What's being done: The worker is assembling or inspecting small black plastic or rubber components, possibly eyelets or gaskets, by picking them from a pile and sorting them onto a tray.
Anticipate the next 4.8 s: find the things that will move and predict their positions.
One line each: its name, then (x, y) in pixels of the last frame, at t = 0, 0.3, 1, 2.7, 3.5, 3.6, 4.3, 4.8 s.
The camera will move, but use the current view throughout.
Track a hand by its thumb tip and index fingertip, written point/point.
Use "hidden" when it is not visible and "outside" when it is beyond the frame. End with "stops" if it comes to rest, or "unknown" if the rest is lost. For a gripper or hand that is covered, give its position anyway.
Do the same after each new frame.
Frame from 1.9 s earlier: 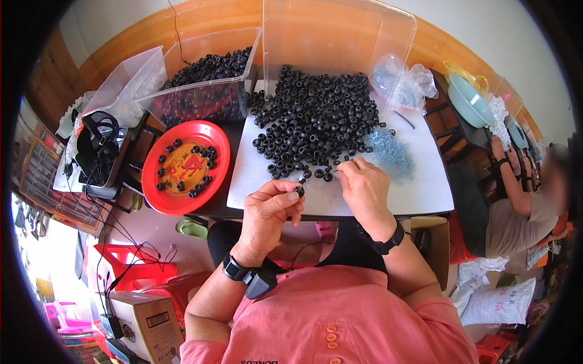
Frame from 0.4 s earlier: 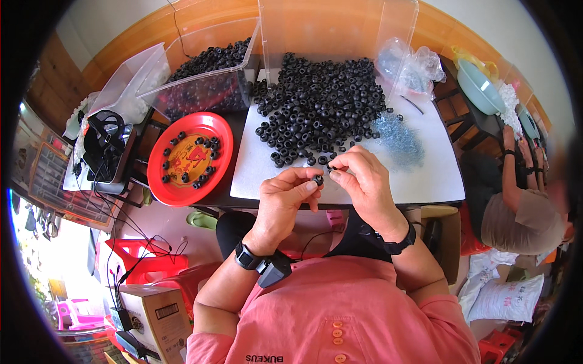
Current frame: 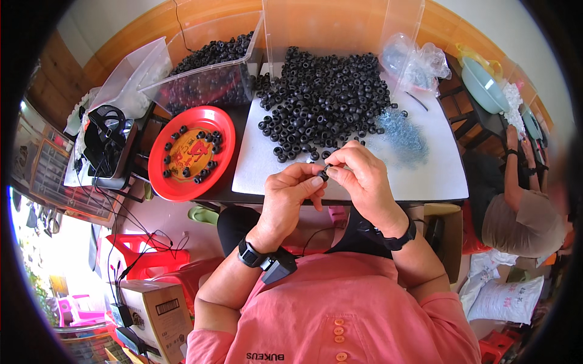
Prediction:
black round plastic shell: (322, 176) (322, 177) (324, 178) hidden (285, 157) (217, 135) hidden hidden
left hand: (317, 177)/(322, 170) (318, 178)/(322, 173) (320, 180)/(323, 176) (319, 191)/(325, 191) (274, 165)/(277, 168) (220, 141)/(222, 138) (364, 174)/(368, 168) (375, 178)/(374, 181)
right hand: (332, 169)/(334, 163) (329, 173)/(331, 169) (341, 176)/(334, 170) (328, 198)/(336, 192) (354, 191)/(359, 177) (392, 177)/(391, 175) (398, 177)/(400, 173) (382, 188)/(387, 178)

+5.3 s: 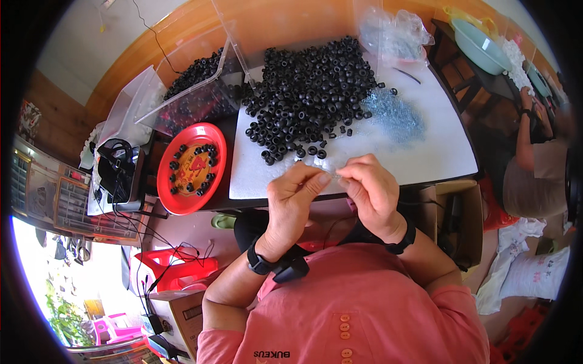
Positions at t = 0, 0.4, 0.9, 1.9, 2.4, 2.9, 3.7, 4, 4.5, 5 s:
black round plastic shell: (322, 154) (329, 162) (337, 172) (327, 177) (312, 179) (299, 201) (284, 228) (270, 192) (272, 178) (269, 179)
left hand: (325, 176)/(325, 180) (316, 162)/(323, 150) (332, 177)/(336, 165) (323, 180)/(327, 173) (304, 175)/(315, 171) (373, 218)/(380, 222) (281, 226)/(289, 222) (262, 190)/(273, 186) (263, 178)/(277, 170) (257, 181)/(273, 171)
right hand: (345, 178)/(346, 172) (359, 161)/(360, 157) (351, 171)/(353, 166) (344, 197)/(334, 173) (347, 157)/(344, 150) (79, 69)/(101, 77) (336, 165)/(335, 164) (310, 165)/(307, 162) (305, 162)/(308, 161) (309, 161)/(312, 160)

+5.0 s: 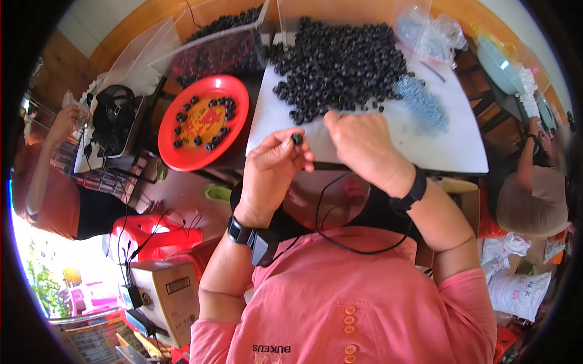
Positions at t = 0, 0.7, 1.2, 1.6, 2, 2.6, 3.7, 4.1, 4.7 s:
black round plastic shell: (297, 138) (293, 140) (297, 138) (300, 139) (297, 135) (300, 132) (340, 151) (340, 153) (323, 149)
left hand: (283, 138)/(300, 132) (282, 140)/(297, 135) (286, 138)/(299, 132) (288, 140)/(302, 133) (286, 136)/(297, 127) (292, 135)/(301, 125) (341, 157)/(339, 147) (341, 159)/(339, 147) (320, 154)/(322, 140)
right hand: (336, 129)/(339, 129) (347, 138)/(348, 134) (360, 146)/(361, 145) (355, 144)/(360, 144) (349, 141)/(354, 139) (351, 136)/(353, 137) (369, 139)/(364, 134) (367, 139)/(364, 133) (358, 142)/(356, 135)

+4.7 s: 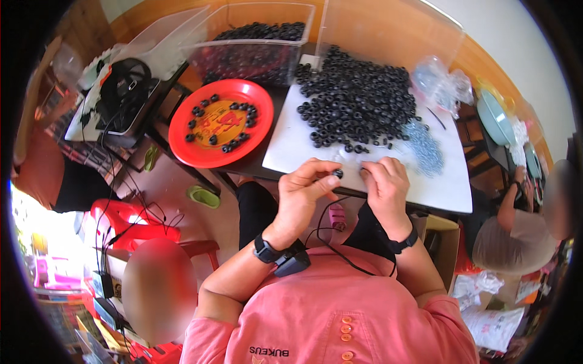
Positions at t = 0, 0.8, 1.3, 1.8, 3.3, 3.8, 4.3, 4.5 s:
black round plastic shell: (338, 174) (332, 170) (354, 167) (358, 170) (358, 174) (357, 172) stops
small black plastic insert: (363, 168) (362, 174) (379, 167) (364, 164) (365, 169) (362, 168) (358, 170) (358, 170)
left hand: (334, 178)/(339, 166) (330, 172)/(334, 161) (351, 167)/(357, 159) (354, 172)/(357, 164) (353, 174)/(357, 169) (353, 171)/(357, 167) (350, 171)/(354, 168) (348, 170)/(351, 167)
right hand: (367, 173)/(367, 167) (364, 177)/(367, 172) (381, 170)/(385, 165) (367, 165)/(370, 162) (368, 173)/(368, 170) (365, 170)/(365, 164) (364, 180)/(367, 170) (360, 183)/(366, 172)

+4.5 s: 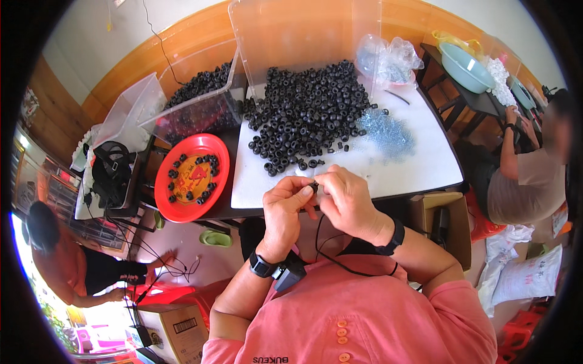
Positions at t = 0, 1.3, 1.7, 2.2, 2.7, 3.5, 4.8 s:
left hand: (307, 186)/(311, 182) (345, 183)/(347, 186) (307, 192)/(309, 190) (254, 244)/(259, 229) unknown
right hand: (322, 195)/(321, 184) (341, 186)/(346, 183) (352, 189)/(354, 170) (397, 162)/(398, 156) (390, 163)/(392, 160) (387, 166)/(390, 162) (387, 168)/(389, 165)

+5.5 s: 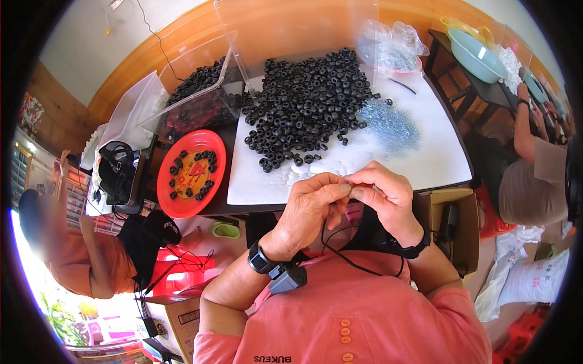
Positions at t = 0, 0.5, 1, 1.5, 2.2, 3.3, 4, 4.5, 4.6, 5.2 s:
black round plastic shell: hidden hidden hidden (297, 180) (288, 180) (307, 187) (312, 169) (316, 158) stops
left hand: (343, 185)/(348, 188) (332, 192)/(339, 195) (297, 166)/(295, 158) (298, 183)/(297, 176) (287, 183)/(288, 176) (302, 186)/(311, 182) (308, 166)/(314, 158) (310, 160)/(314, 156) (312, 159)/(316, 154) (314, 163)/(318, 158)
right hand: (355, 189)/(351, 181) (344, 197)/(342, 189) (356, 181)/(357, 175) (355, 185)/(356, 178) (356, 184)/(357, 178) (313, 205)/(305, 192) (357, 147)/(353, 146) (362, 138)/(360, 137) (362, 141)/(361, 139) (370, 141)/(367, 137)

